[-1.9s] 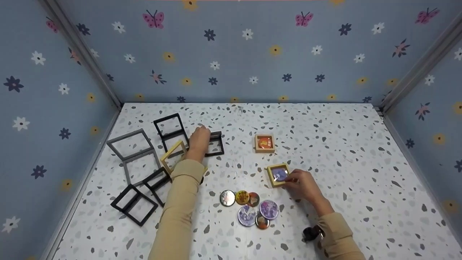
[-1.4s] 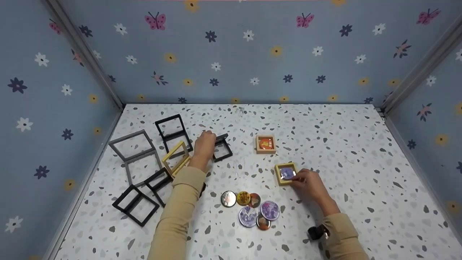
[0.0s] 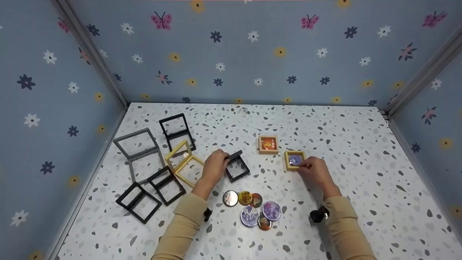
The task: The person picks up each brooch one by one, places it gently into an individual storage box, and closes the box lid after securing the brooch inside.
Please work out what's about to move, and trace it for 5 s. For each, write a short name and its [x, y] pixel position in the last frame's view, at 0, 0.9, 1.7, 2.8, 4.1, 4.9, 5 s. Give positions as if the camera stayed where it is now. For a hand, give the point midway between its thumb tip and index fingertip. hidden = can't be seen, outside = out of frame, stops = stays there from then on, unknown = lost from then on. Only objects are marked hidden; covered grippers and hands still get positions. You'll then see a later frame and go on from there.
small yellow box with blue-purple brooch: [295, 160] [293, 150] [292, 146] stops
left hand: [225, 155] [228, 162] stops
right hand: [293, 164] [290, 153] [289, 149] [275, 156] [249, 192] [247, 199] [248, 199]

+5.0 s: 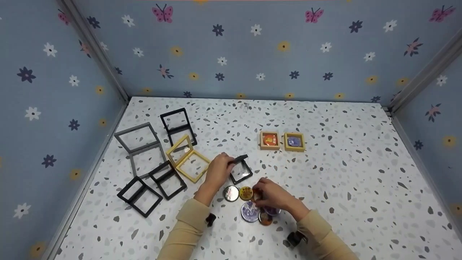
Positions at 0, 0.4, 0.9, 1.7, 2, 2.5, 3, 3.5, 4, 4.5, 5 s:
small red-green round brooch: [258, 194] [258, 194] [259, 195] [252, 182] [247, 177] [241, 173] stops
right hand: [249, 194] [249, 193] [252, 193] [244, 179] [238, 176] [234, 171] [232, 168] [231, 167] [235, 166] [241, 169] [241, 170]

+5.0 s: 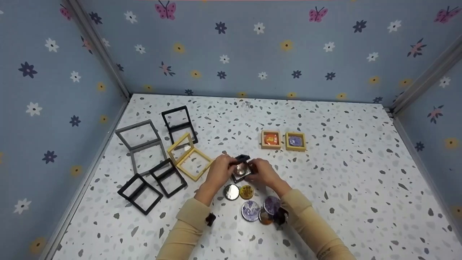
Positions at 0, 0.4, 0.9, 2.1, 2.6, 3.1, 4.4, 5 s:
left hand: [232, 161] [235, 166] [236, 171] [236, 173] [236, 167] [235, 170] [208, 155] [183, 143]

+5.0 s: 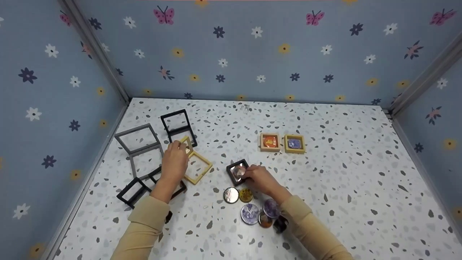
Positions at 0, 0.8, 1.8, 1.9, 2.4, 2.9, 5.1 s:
small black hinged box: [240, 172] [253, 172] [274, 177] [277, 177] [291, 176] [306, 171] [320, 146]
small red-green round brooch: [240, 172] [253, 172] [274, 176] [277, 177] [292, 176] [306, 171] [320, 146]
large yellow hinged box: [191, 160] [190, 161] [203, 160] [205, 160] [216, 159] [225, 160] [236, 164]
left hand: [182, 147] [169, 147] [187, 145] [189, 145] [201, 144] [211, 143] [222, 145]
right hand: [238, 177] [250, 177] [270, 182] [274, 182] [287, 180] [303, 175] [313, 147]

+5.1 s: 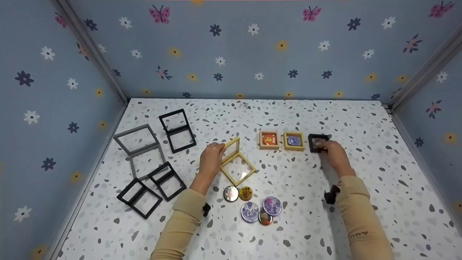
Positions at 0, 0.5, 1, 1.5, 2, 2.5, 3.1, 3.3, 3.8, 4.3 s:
large purple round brooch: [272, 206] [272, 206] [272, 206] [272, 206] [272, 206] [272, 206] [273, 204] [273, 204] [269, 201] [261, 188]
right hand: [312, 144] [302, 147] [283, 160] [273, 176] [267, 194] [264, 200] [264, 203] [263, 203] [261, 198] [252, 184]

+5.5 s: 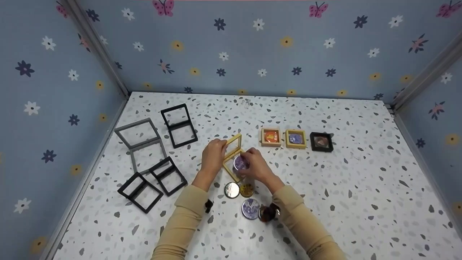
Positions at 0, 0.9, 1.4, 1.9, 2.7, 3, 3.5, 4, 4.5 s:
left hand: [222, 141] [223, 141] [223, 141] [223, 142] [227, 145] [230, 148] [236, 156] [239, 163] [240, 170]
right hand: [234, 160] [230, 162] [231, 161] [243, 160] [246, 164] stops

